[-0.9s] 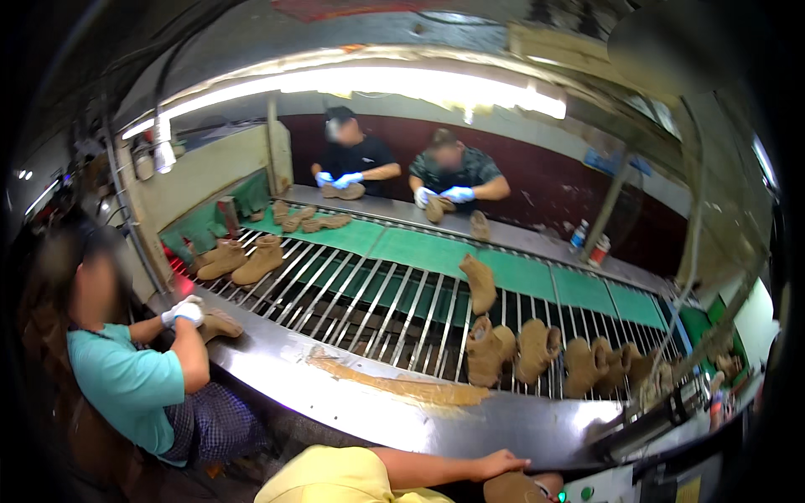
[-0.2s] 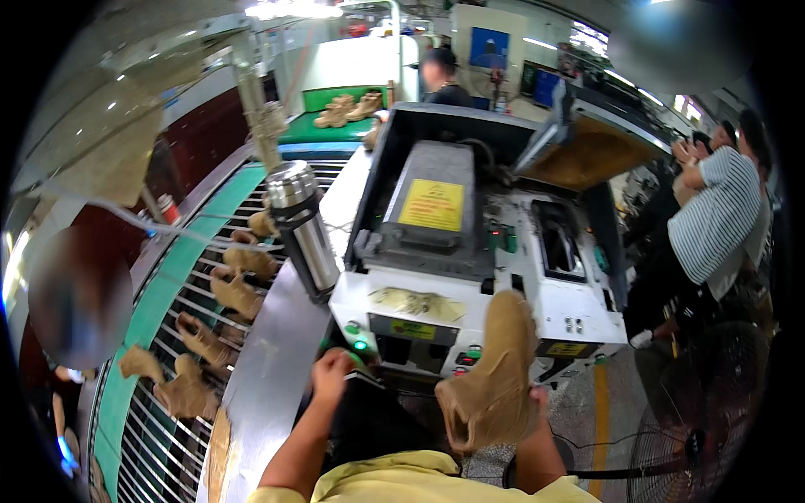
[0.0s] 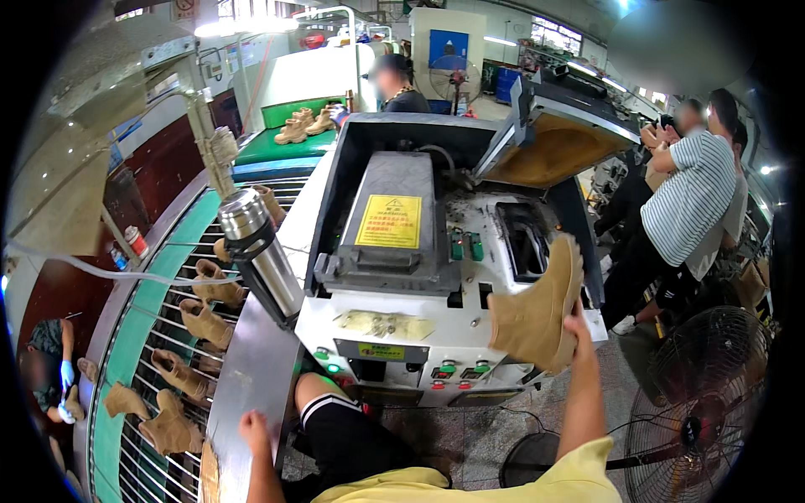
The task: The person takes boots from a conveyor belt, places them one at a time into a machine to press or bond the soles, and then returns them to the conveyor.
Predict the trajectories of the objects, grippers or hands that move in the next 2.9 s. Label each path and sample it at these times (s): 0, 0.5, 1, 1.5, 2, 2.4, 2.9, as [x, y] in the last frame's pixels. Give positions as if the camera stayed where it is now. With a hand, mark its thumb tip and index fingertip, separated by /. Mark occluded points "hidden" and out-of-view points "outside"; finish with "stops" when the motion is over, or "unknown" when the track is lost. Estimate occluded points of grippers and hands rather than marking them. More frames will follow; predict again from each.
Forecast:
tan suede boot: [541, 312] [540, 210] [528, 219] [542, 224] [532, 237] stops
left hand: [259, 410]/[265, 415] [239, 429]/[246, 438] [237, 432]/[245, 441] [352, 404]/[354, 405] [478, 385]/[480, 383] [486, 380]/[487, 382] [330, 403]/[336, 403]
right hand: [568, 327]/[572, 292] [544, 218]/[558, 191] [533, 246]/[547, 226] [559, 263]/[568, 253] [594, 367]/[579, 367] [587, 363]/[578, 372] [388, 253]/[414, 220]

